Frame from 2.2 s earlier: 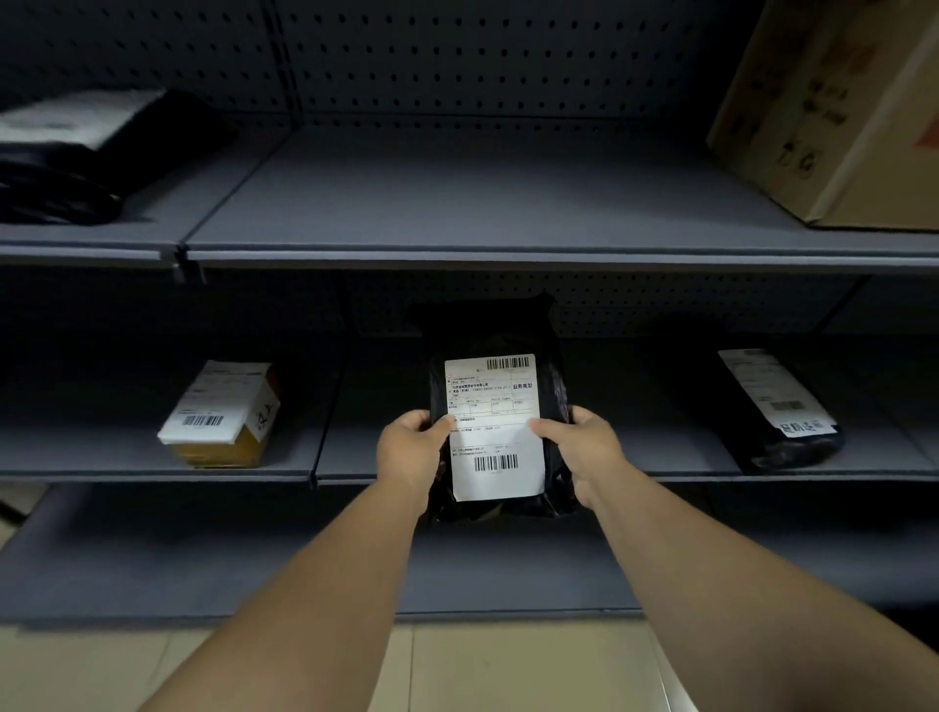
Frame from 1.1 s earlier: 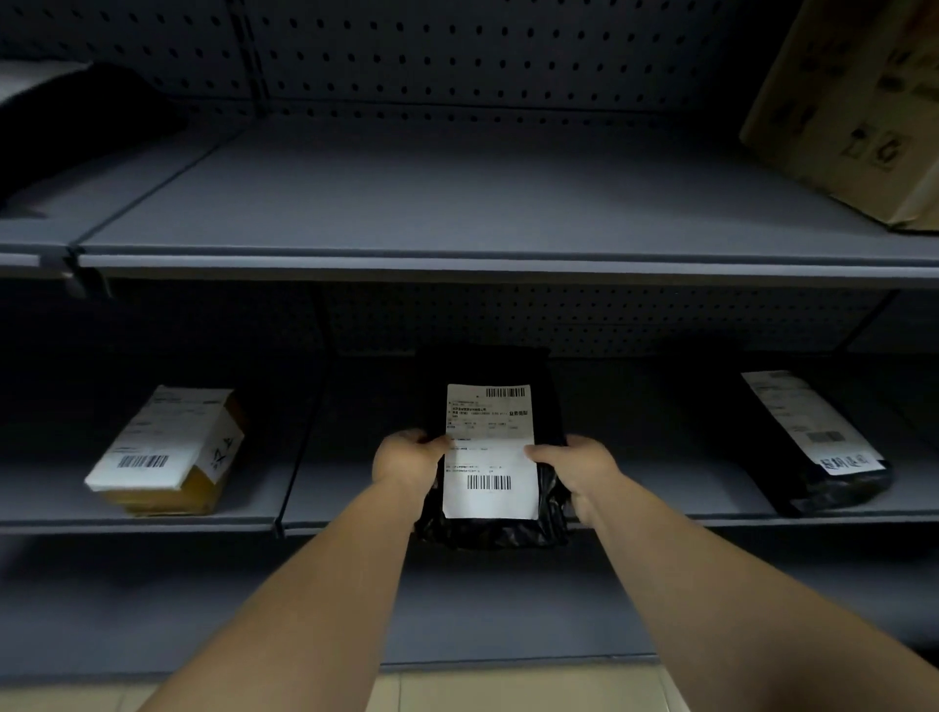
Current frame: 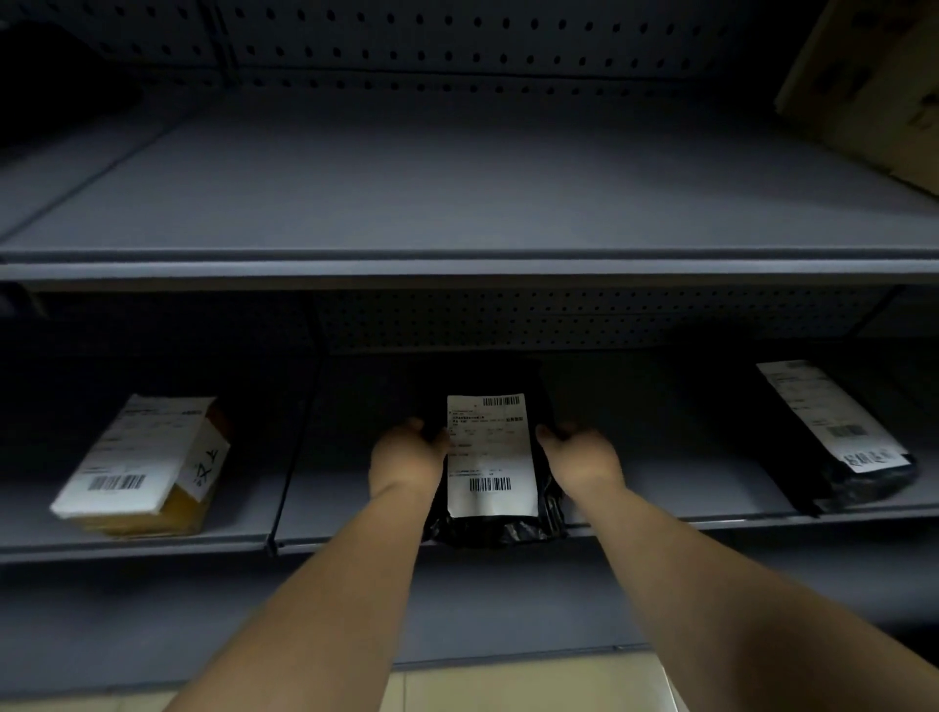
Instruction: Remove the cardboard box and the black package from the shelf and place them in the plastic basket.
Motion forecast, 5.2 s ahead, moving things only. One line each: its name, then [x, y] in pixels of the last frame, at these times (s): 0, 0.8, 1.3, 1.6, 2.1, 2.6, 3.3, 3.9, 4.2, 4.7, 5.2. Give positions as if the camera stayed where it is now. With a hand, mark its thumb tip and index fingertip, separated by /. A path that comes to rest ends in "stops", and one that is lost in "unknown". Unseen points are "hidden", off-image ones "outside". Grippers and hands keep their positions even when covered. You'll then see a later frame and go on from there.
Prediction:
black package with handwritten sticker: [822, 421] [822, 421] [822, 421] [822, 421] [822, 421] [822, 421] [826, 425] [874, 470] outside outside outside
left hand: [438, 425]/[424, 428] [566, 454]/[534, 449] [858, 531]/[798, 506] outside outside/[890, 515] [842, 443]/[788, 441] [785, 423]/[763, 440] [844, 458]/[806, 461] [908, 488]/[866, 480] outside outside
right hand: [541, 424]/[551, 437] [642, 463]/[641, 424] outside outside outside outside [875, 423]/[846, 438] [907, 464]/[874, 470] outside outside outside

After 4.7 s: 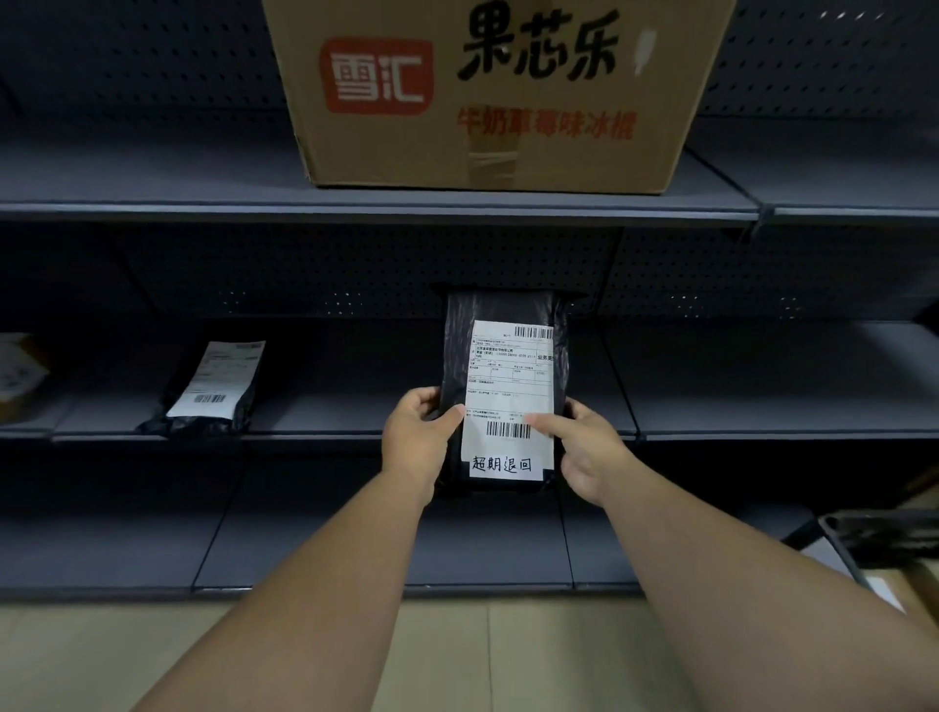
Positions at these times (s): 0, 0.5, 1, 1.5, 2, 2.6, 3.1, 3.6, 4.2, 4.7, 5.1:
black package with handwritten sticker: [505, 391] [503, 390] [556, 412] [783, 483] outside outside outside outside outside outside outside
left hand: [462, 407]/[449, 390] [454, 409]/[443, 389] [497, 412]/[487, 393] [689, 431]/[681, 394] outside outside outside outside outside outside outside
right hand: [522, 422]/[530, 401] [516, 419]/[529, 396] [564, 450]/[582, 425] [792, 526]/[811, 507] outside outside outside outside outside outside outside

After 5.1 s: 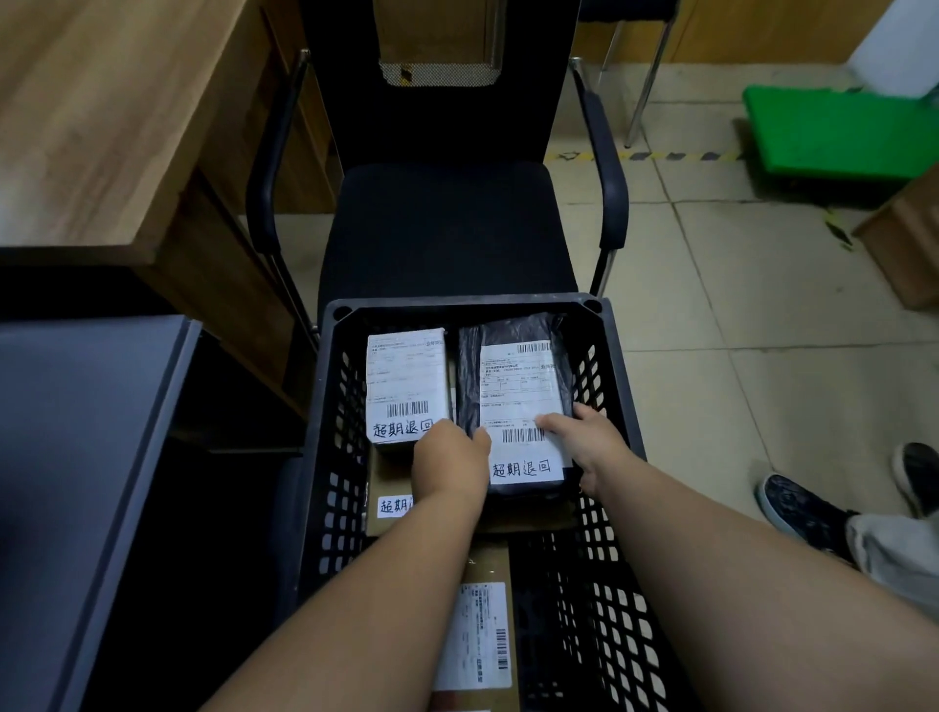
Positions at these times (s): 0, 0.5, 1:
left hand: [475, 424]/[466, 454] [474, 443]/[451, 428] [472, 454]/[452, 430]

